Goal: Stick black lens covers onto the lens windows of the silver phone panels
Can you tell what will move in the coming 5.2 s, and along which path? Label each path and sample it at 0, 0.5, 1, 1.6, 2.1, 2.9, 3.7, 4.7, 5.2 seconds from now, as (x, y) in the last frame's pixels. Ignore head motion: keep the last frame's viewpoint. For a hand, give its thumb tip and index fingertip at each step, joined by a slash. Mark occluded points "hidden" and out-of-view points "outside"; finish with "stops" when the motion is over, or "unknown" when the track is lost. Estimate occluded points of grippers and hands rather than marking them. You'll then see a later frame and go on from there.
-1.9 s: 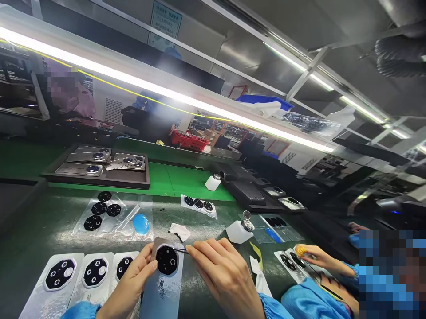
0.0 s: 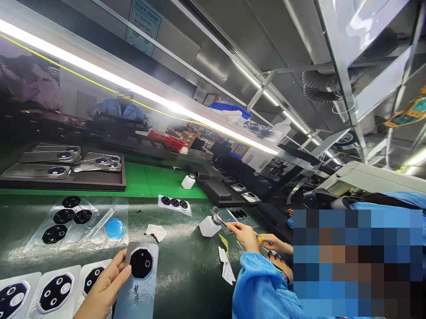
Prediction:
silver phone back panel with black lens cover: (137, 285) (137, 288) (139, 291) (138, 297) (138, 297) (138, 293) (137, 290) (133, 301) (133, 301)
thin black pick tool: (225, 223) (225, 225) (191, 235) (157, 256) (158, 255) (164, 260) (224, 225) (149, 262) (149, 261)
left hand: (132, 259)/(135, 243) (132, 261)/(137, 246) (137, 266)/(143, 255) (139, 271)/(143, 262) (139, 269)/(143, 262) (138, 267)/(142, 258) (135, 264)/(141, 255) (137, 272)/(144, 262) (137, 272)/(143, 263)
right hand: (229, 218)/(231, 215) (227, 219)/(228, 222) (194, 234)/(191, 235) (163, 251)/(160, 258) (165, 248)/(161, 256) (171, 256)/(168, 263) (226, 221)/(227, 222) (151, 259)/(150, 265) (152, 257)/(151, 264)

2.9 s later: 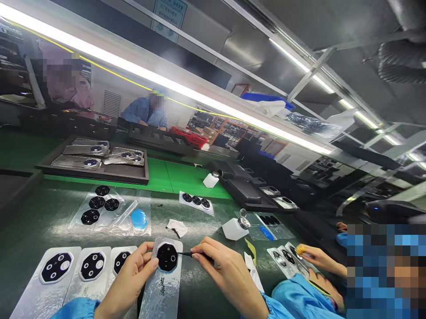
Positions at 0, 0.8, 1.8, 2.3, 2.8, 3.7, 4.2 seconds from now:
silver phone back panel with black lens cover: (163, 280) (162, 277) (158, 286) (158, 286) (159, 287) (157, 287) (162, 276)
thin black pick tool: (188, 254) (252, 228) (173, 253) (173, 253) (178, 249) (171, 259) (266, 227)
right hand: (196, 251)/(192, 258) (256, 224)/(257, 226) (176, 251)/(174, 257) (177, 250)/(175, 256) (183, 246)/(180, 251) (173, 256)/(172, 263) (264, 227)/(263, 229)

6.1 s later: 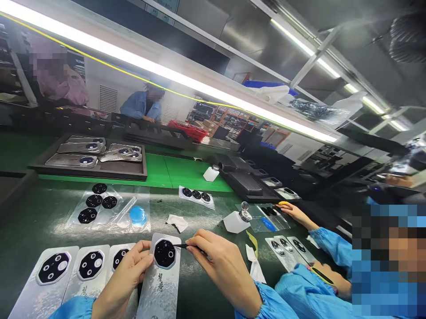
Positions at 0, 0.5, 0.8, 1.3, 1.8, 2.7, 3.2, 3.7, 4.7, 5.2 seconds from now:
thin black pick tool: (185, 246) (186, 249) (187, 252) (186, 257) (180, 262) (257, 221) (194, 252) (182, 260) (186, 252) (247, 215)
right hand: (191, 243)/(188, 249) (192, 245)/(190, 252) (193, 246)/(191, 254) (192, 252)/(190, 261) (187, 258)/(185, 267) (260, 221)/(258, 226) (201, 246)/(198, 253) (188, 257)/(185, 264) (193, 247)/(190, 253) (241, 215)/(237, 220)

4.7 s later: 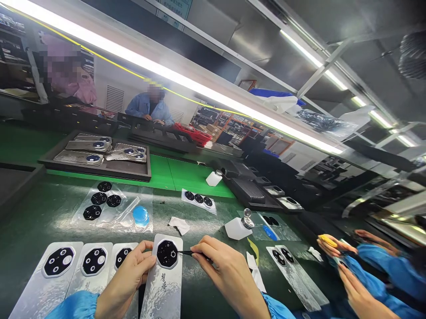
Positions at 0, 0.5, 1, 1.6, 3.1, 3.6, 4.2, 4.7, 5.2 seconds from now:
silver phone back panel with black lens cover: (164, 277) (165, 276) (170, 278) (167, 279) (156, 274) (162, 274) (165, 285) stops
thin black pick tool: (189, 253) (251, 221) (231, 233) (200, 251) (199, 225) (188, 217) (198, 240) (189, 256) (191, 251)
white wiping cloth: (179, 225) (179, 225) (179, 225) (179, 225) (179, 225) (177, 222) (185, 254) (169, 258) (172, 256)
left hand: (164, 252)/(161, 250) (163, 252)/(163, 251) (167, 257)/(171, 259) (167, 257)/(171, 256) (157, 248)/(157, 244) (162, 261)/(162, 243) (171, 249)/(172, 228) (174, 239)/(171, 248) (166, 245)/(163, 242)
right hand: (197, 249)/(193, 255) (245, 221)/(240, 225) unknown

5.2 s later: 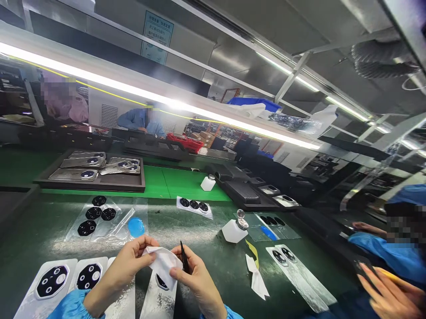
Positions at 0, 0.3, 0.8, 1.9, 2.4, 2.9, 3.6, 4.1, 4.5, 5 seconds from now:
silver phone back panel with black lens cover: (160, 296) (160, 296) (160, 296) (160, 296) (166, 298) (165, 297) (171, 286) (171, 287) (173, 291) (168, 289)
white wiping cloth: (164, 263) (160, 259) (158, 262) (190, 273) (199, 282) (206, 291) (193, 281) (193, 281) (194, 286) (191, 285)
left hand: (159, 254)/(157, 251) (150, 246)/(149, 255) (145, 255)/(151, 273) (182, 269)/(182, 269) (157, 296)/(162, 267) (165, 269)/(165, 256) (183, 306)/(170, 254) (185, 305)/(172, 255) (181, 318)/(177, 270) (170, 318)/(176, 263)
right hand: (170, 266)/(171, 260) (177, 267)/(173, 267) (175, 270)/(162, 255) (186, 270)/(181, 277) unknown

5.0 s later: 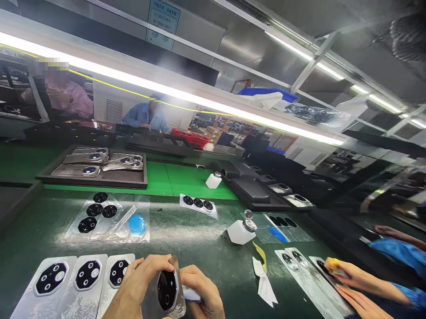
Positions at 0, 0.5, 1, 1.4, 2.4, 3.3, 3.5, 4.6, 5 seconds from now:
silver phone back panel with black lens cover: (166, 294) (164, 294) (161, 296) (161, 303) (162, 297) (148, 295) (148, 296) (153, 294) (154, 298)
white wiping cloth: (191, 293) (189, 291) (186, 289) (186, 291) (184, 283) hidden hidden hidden hidden
left hand: outside/(175, 267) outside/(173, 265) outside/(174, 282) outside/(171, 291) (174, 316)/(164, 279) (161, 252)/(157, 247) (157, 249)/(158, 245) (159, 242)/(164, 241) (169, 255)/(167, 246)
right hand: (181, 289)/(171, 284) (181, 288)/(174, 276) (179, 286)/(170, 276) (179, 289)/(171, 282) (175, 282)/(166, 278) (169, 256)/(161, 251) (168, 252)/(161, 247) (169, 241)/(165, 246) (170, 246)/(169, 249)

